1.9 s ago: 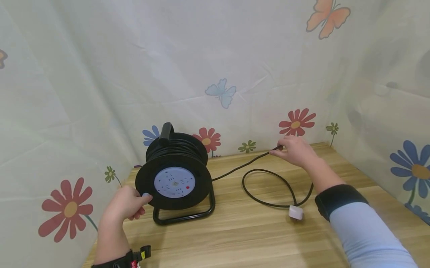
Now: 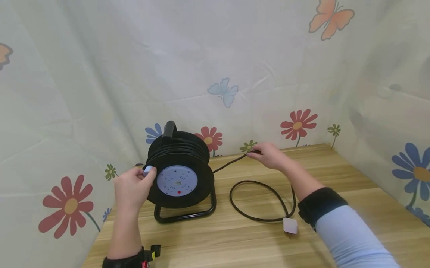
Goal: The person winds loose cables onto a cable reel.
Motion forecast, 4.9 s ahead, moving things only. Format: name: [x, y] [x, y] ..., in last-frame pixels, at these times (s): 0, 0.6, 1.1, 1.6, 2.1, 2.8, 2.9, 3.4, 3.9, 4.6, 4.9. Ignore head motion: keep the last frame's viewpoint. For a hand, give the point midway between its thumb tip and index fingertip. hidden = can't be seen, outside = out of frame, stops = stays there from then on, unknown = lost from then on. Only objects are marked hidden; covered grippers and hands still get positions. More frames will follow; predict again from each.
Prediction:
black cable with white plug: [251, 152] [243, 154] [238, 155] [235, 158] [227, 164] [222, 168] [223, 167] [247, 160] [260, 156] [286, 150] [291, 150]
left hand: [156, 173] [163, 168] [169, 166] [181, 166] [193, 166] [200, 168] [200, 169] [202, 170] [199, 169] [203, 169] [204, 169]
right hand: [251, 156] [245, 158] [239, 158] [235, 162] [229, 167] [226, 170] [227, 170] [247, 164] [263, 164] [287, 156] [290, 152]

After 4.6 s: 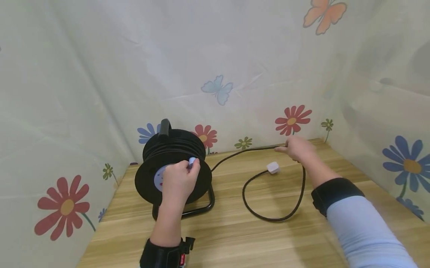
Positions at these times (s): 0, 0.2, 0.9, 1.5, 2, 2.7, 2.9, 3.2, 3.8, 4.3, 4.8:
black cable with white plug: [281, 147] [285, 147] [283, 143] [275, 147] [262, 152] [252, 154] [248, 156] [244, 156] [232, 159] [222, 161] [216, 163]
left hand: [197, 168] [199, 169] [203, 171] [208, 176] [210, 182] [211, 190] [209, 191] [206, 192] [197, 202] [185, 207] [178, 208]
right hand: [282, 153] [285, 149] [282, 146] [275, 150] [263, 154] [253, 158] [249, 159] [244, 159] [233, 161] [223, 163] [217, 166]

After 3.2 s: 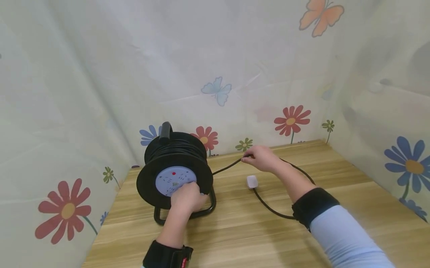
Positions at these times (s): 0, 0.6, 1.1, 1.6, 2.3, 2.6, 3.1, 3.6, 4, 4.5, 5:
black cable with white plug: [245, 157] [233, 161] [223, 163] [216, 165] [236, 160] [245, 160] [267, 151] [279, 142] [282, 139] [283, 142] [281, 144]
left hand: [207, 193] [198, 204] [186, 209] [179, 210] [177, 210] [176, 210] [172, 211] [171, 210] [169, 211] stops
right hand: [245, 160] [234, 163] [224, 165] [218, 167] [237, 163] [246, 164] [265, 154] [281, 145] [282, 141] [284, 143] [282, 145]

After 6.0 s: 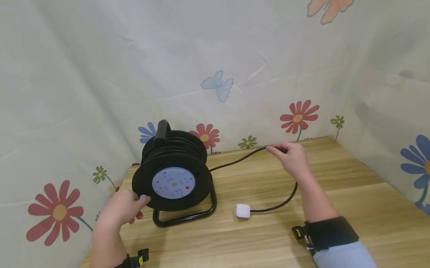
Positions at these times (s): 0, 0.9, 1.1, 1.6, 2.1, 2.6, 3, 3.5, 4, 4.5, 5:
black cable with white plug: [270, 147] [255, 153] [251, 155] [239, 158] [227, 162] [224, 165] [229, 165] [247, 160] [271, 148] [280, 146] [280, 142]
left hand: [150, 205] [144, 190] [143, 186] [153, 175] [164, 167] [170, 166] stops
right hand: [271, 148] [254, 154] [251, 156] [240, 159] [227, 163] [224, 167] [229, 167] [247, 161] [269, 152] [278, 147] [281, 143]

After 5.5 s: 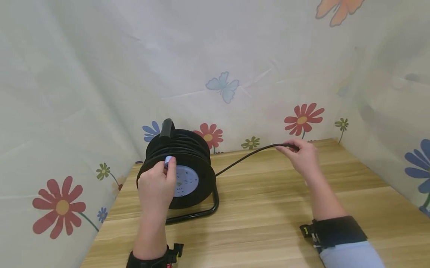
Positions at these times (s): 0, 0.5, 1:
black cable with white plug: [281, 145] [270, 150] [254, 157]
left hand: [175, 168] [194, 172] [210, 179]
right hand: [281, 146] [268, 153] [252, 159]

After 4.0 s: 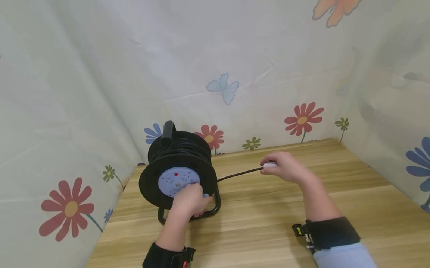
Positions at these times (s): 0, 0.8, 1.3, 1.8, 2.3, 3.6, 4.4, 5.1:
black cable with white plug: [260, 169] [237, 180] [226, 180] [220, 182] [216, 194] hidden hidden hidden
left hand: [211, 201] [192, 209] [173, 210] [161, 205] [156, 203] [153, 198] [150, 189] [159, 178]
right hand: [263, 168] [241, 179] [229, 177] [219, 183] [218, 189] [218, 147] [211, 155] [210, 155]

